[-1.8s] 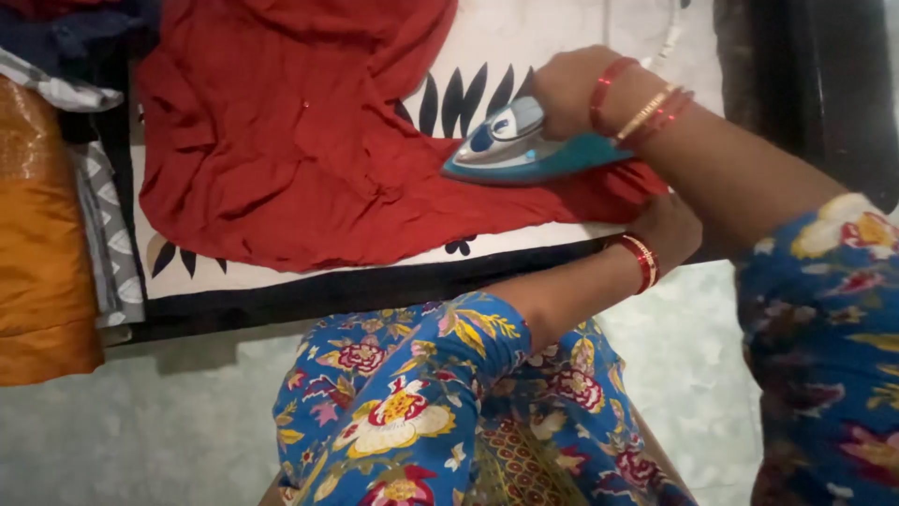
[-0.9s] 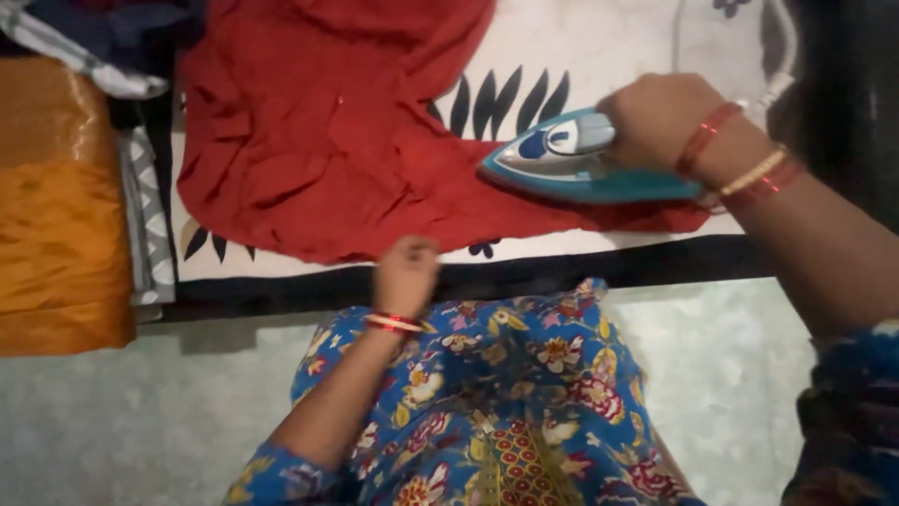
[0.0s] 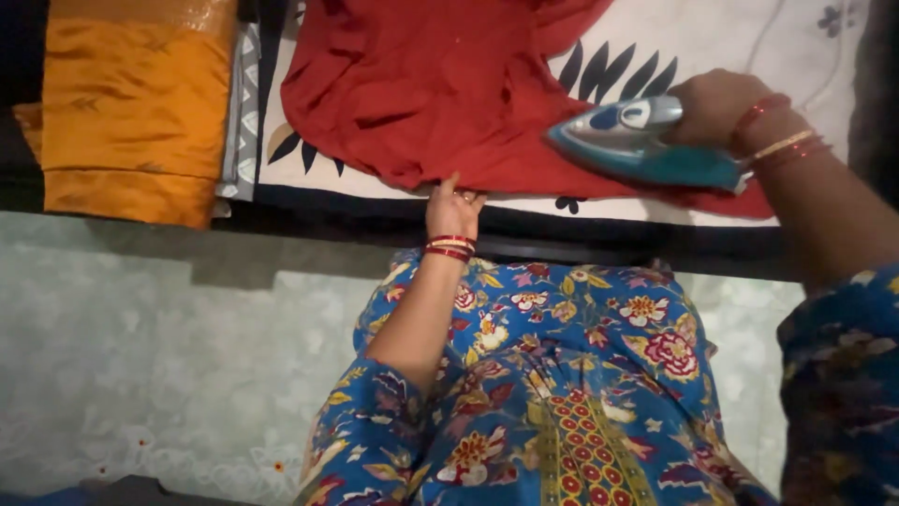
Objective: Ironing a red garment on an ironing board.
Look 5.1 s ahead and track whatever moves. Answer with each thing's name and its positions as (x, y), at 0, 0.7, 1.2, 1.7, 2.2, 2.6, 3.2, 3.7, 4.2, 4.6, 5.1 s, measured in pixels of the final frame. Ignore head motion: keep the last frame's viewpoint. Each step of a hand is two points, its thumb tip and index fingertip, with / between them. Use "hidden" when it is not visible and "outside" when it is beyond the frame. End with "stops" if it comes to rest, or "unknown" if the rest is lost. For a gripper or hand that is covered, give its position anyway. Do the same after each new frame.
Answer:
teal and white steam iron: (643, 145) (643, 148) (547, 186) (601, 128) (580, 139) (579, 146) (729, 134) (777, 158) (741, 163) (669, 173) (571, 170)
red garment: (435, 91) (438, 94) (434, 93) (441, 82) (441, 82) (441, 76) (445, 78) (434, 70) (439, 68) (441, 68) (434, 74)
left hand: (442, 181)/(456, 171) (443, 159)/(429, 154) (406, 150)/(392, 146) (415, 155)/(400, 152) (406, 162)/(391, 162) (401, 166)/(383, 163) (472, 168)/(448, 172) (449, 155)/(445, 164) (411, 147)/(420, 148) (420, 146)/(418, 145) (426, 139)/(412, 128)
right hand: (660, 138)/(671, 112) (673, 131)/(687, 115) (579, 166)/(564, 138) (636, 106)/(638, 83) (614, 107)/(590, 85) (611, 131)/(602, 101) (768, 121)/(794, 92) (814, 154)/(847, 136) (762, 159)/(774, 129) (697, 161)/(707, 144) (592, 160)/(597, 141)

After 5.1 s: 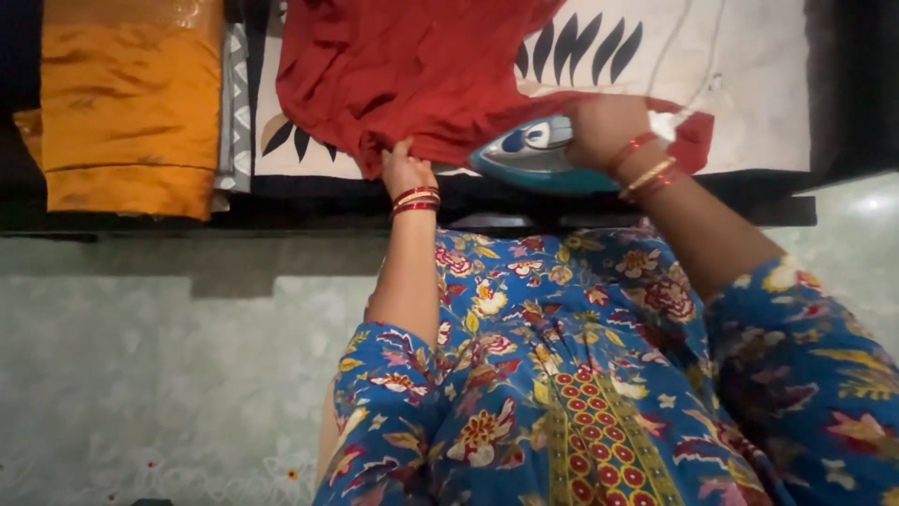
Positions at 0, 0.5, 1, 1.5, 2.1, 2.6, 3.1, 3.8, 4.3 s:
teal and white steam iron: (551, 156) (548, 160) (631, 155) (594, 166) (607, 136) (565, 95) (558, 97) (572, 95) (508, 130)
red garment: (410, 76) (401, 74) (405, 74) (421, 63) (415, 68) (408, 54) (402, 66) (416, 68) (403, 71)
left hand: (407, 139)/(392, 130) (379, 158)/(371, 156) (378, 163)/(357, 154) (515, 97)/(525, 90) (471, 35)/(467, 35) (481, 82)/(478, 77) (484, 166)/(480, 149) (408, 158)/(409, 149) (411, 161)/(413, 146)
right hand: (571, 145)/(573, 126) (577, 143)/(575, 132) (658, 144)/(664, 128) (624, 147)/(621, 135) (622, 119)/(635, 113) (584, 71)/(595, 66) (585, 68)/(594, 67) (592, 70)/(600, 52) (531, 96)/(508, 79)

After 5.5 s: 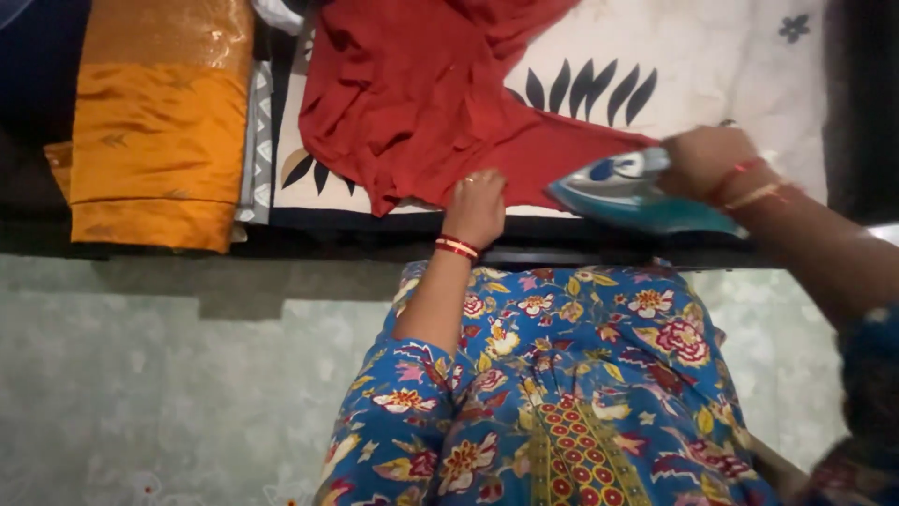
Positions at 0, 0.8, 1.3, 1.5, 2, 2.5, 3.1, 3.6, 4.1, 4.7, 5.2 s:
teal and white steam iron: (639, 194) (703, 160) (663, 191) (595, 192) (647, 195) (568, 186) (623, 173) (689, 194) (682, 194) (714, 207) (736, 174)
red garment: (424, 101) (453, 104) (448, 107) (443, 109) (450, 105) (446, 102) (489, 63) (515, 31) (465, 42) (445, 75) (445, 75)
left hand: (496, 195)/(501, 179) (469, 190)/(473, 187) (466, 186)/(470, 184) (462, 186)/(468, 184) (462, 183)/(466, 185) (460, 184)/(463, 180) (590, 93)/(599, 84) (731, 168)/(730, 162) (702, 150)/(695, 143) (751, 122)/(745, 128) (720, 79)/(726, 76)
right hand: (656, 179)/(671, 168) (737, 138)/(757, 128) (692, 189)/(694, 157) (615, 185)/(624, 168) (675, 183)/(684, 170) (598, 172)/(601, 166) (646, 162)/(649, 163) (615, 154)/(612, 135) (601, 171)/(599, 142) (631, 164)/(632, 135) (765, 158)/(768, 159)

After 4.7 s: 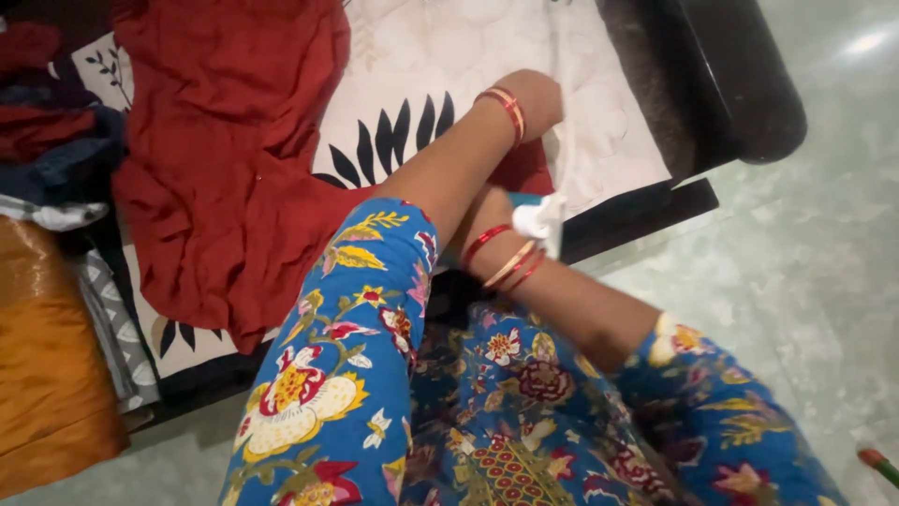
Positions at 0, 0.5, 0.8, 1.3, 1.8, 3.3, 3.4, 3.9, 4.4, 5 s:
teal and white steam iron: (528, 221) (533, 180) (508, 141) (499, 136) (494, 132) (500, 140) (505, 152) (520, 147) (502, 166) (414, 186)
red garment: (236, 180) (236, 180) (236, 180) (241, 202) (238, 197) (226, 202) (226, 202) (233, 210) (242, 222) (242, 218)
left hand: (542, 109)/(543, 114) (438, 126)/(445, 118) (512, 261)/(516, 254) (565, 193)/(564, 185) (563, 186)/(561, 193) (586, 215)/(582, 199) (581, 249)/(583, 249) (296, 283)/(308, 289) (301, 281)/(302, 291) (285, 292)/(284, 290)
right hand: (425, 217)/(420, 184) (549, 156)/(556, 153) (528, 107)/(526, 92) (525, 91)/(516, 77) (519, 91)/(511, 77) (523, 108)/(512, 88) (528, 123)/(517, 105) (538, 124)/(535, 109) (517, 150)/(523, 125) (419, 166)/(421, 149)

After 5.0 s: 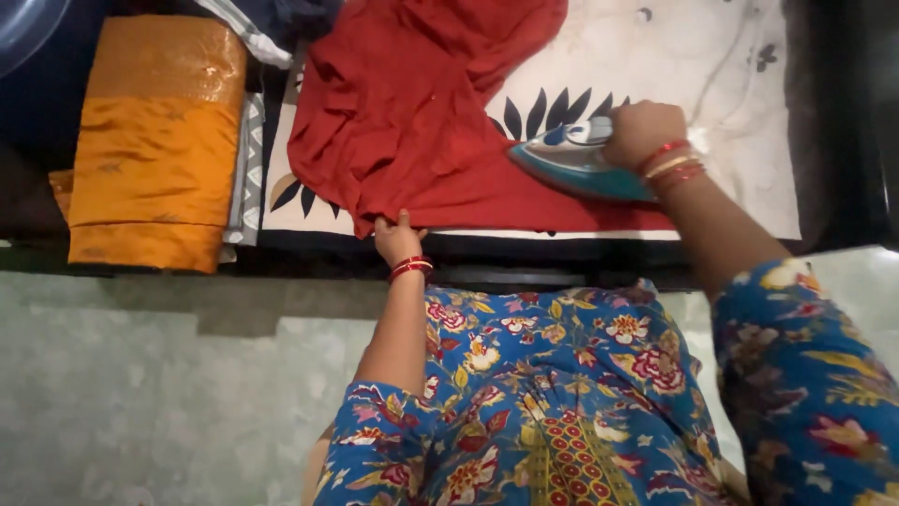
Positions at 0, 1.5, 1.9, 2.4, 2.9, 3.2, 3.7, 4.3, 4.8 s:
teal and white steam iron: (590, 160) (548, 147) (535, 174) (490, 203) (660, 198) (613, 190) (556, 148) (689, 190) (697, 201)
left hand: (403, 208)/(397, 208) (402, 207)/(402, 203) (402, 201)/(403, 209) (405, 201)/(391, 191) (491, 210)/(476, 179) (517, 230)/(501, 204) (509, 222)/(496, 219) (520, 242)/(511, 197) (520, 243)/(510, 198)
right hand: (609, 144)/(614, 132) (566, 122)/(576, 115) (552, 158)/(559, 145) (515, 184)/(515, 177) (685, 189)/(698, 170) (638, 181)/(650, 168) (572, 127)/(577, 125) (714, 176)/(729, 165) (718, 194)/(726, 172)

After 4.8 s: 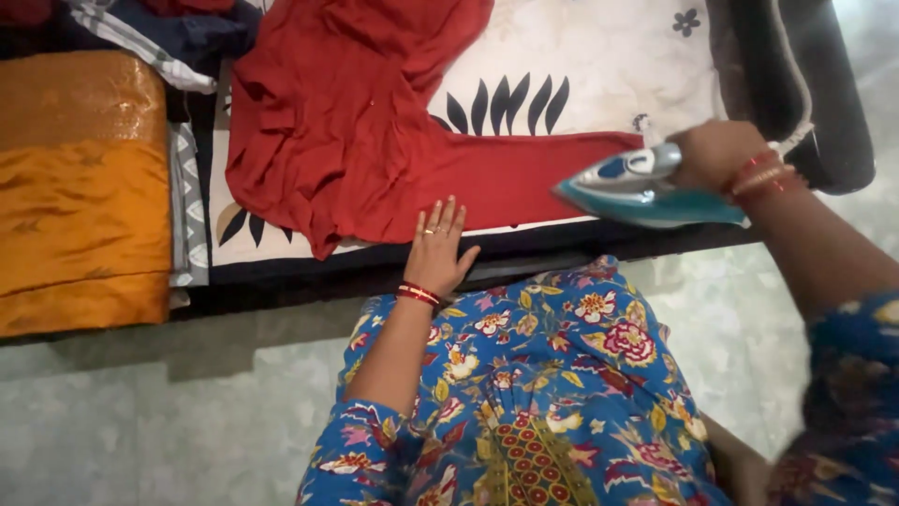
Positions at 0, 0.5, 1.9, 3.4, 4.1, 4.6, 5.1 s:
teal and white steam iron: (646, 187) (631, 147) (639, 220) (632, 208) (624, 163) (544, 211) (451, 237)
red garment: (354, 132) (354, 132) (354, 132) (354, 132) (354, 132) (338, 162) (336, 160)
left hand: (477, 251)/(460, 206) (470, 239)/(458, 210) (639, 159)/(640, 157) (646, 136)/(647, 138) (424, 229)/(420, 222) (359, 232)/(327, 242) (332, 231)/(310, 235)
right hand: (664, 178)/(671, 154) (657, 128)/(677, 120) (665, 210)/(670, 203) (662, 197)/(667, 195) (652, 148)/(664, 130) (569, 203)/(569, 176) (471, 220)/(471, 207)

